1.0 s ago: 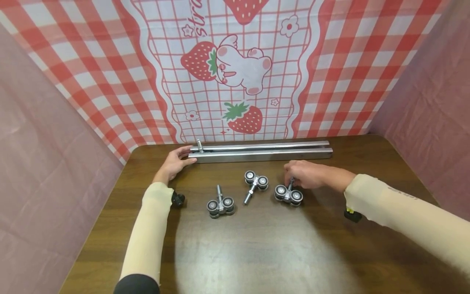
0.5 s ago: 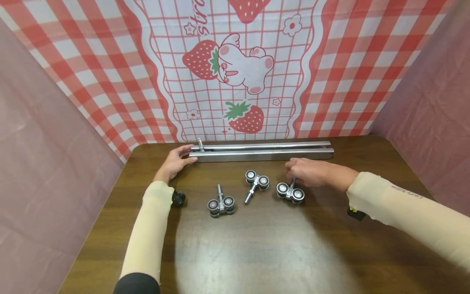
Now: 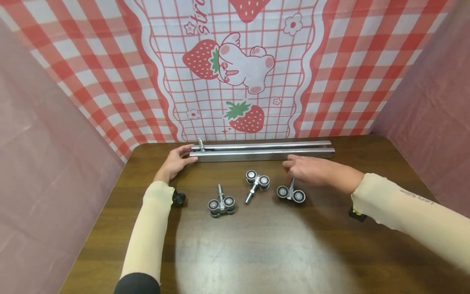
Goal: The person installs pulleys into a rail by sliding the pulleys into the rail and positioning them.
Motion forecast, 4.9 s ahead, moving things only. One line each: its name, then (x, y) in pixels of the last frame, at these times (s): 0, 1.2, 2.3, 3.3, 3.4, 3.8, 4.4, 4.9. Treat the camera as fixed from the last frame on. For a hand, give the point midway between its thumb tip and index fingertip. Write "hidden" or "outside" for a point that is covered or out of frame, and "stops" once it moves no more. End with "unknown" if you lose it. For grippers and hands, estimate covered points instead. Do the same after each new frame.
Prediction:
metal four-wheel pulley with bolt: (291, 192) (294, 185) stops
right hand: (297, 177) (300, 178) (298, 179) (302, 170) (302, 169) (301, 166) (303, 163) (303, 167)

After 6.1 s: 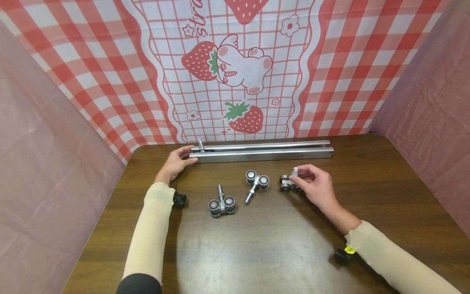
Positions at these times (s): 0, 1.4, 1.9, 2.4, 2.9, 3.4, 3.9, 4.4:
metal four-wheel pulley with bolt: (292, 181) (292, 179) (301, 172) (312, 163) (323, 156) (331, 151) (336, 147) (341, 141)
right hand: (295, 174) (297, 169) (308, 161) (320, 153) (331, 144) (338, 140) (345, 136) (352, 128)

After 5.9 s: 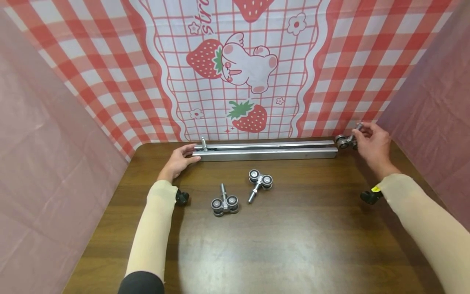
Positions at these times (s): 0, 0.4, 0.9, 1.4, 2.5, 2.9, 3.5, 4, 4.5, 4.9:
metal four-wheel pulley with bolt: (348, 140) (346, 143) (344, 147) (342, 148) (340, 149) (335, 147) (331, 146) (328, 146) (311, 146) (300, 147)
right hand: (359, 127) (357, 131) (352, 136) (353, 133) (350, 133) (343, 133) (337, 134) (335, 134) (316, 135) (306, 135)

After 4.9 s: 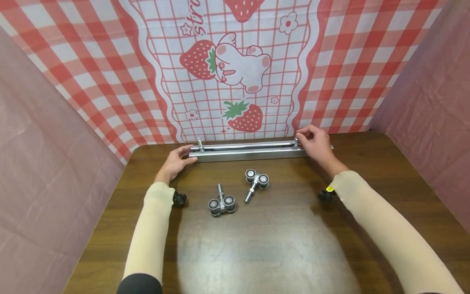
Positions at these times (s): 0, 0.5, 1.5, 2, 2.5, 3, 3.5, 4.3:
metal four-wheel pulley with bolt: (296, 145) (285, 145) (263, 146) (247, 147) (234, 147) stops
right hand: (301, 133) (290, 135) (267, 136) (250, 137) (236, 138) (234, 138) (234, 138) (233, 134)

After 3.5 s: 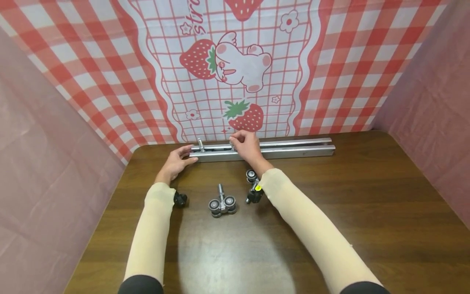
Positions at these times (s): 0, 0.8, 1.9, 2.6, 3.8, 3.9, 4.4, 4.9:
right hand: (235, 138) (234, 134) (235, 157) (239, 159) (241, 188) (242, 191) (248, 201) (250, 203)

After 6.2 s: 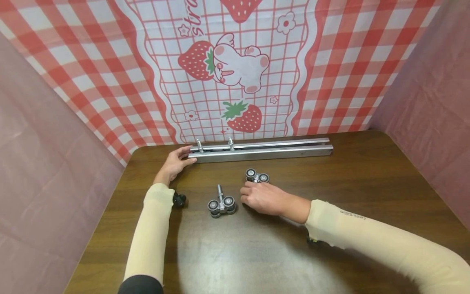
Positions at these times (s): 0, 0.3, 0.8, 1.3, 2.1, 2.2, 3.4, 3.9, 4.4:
right hand: (254, 197) (255, 199) (253, 206) (252, 201) (255, 189) (255, 188) (257, 176) (257, 174) (258, 171)

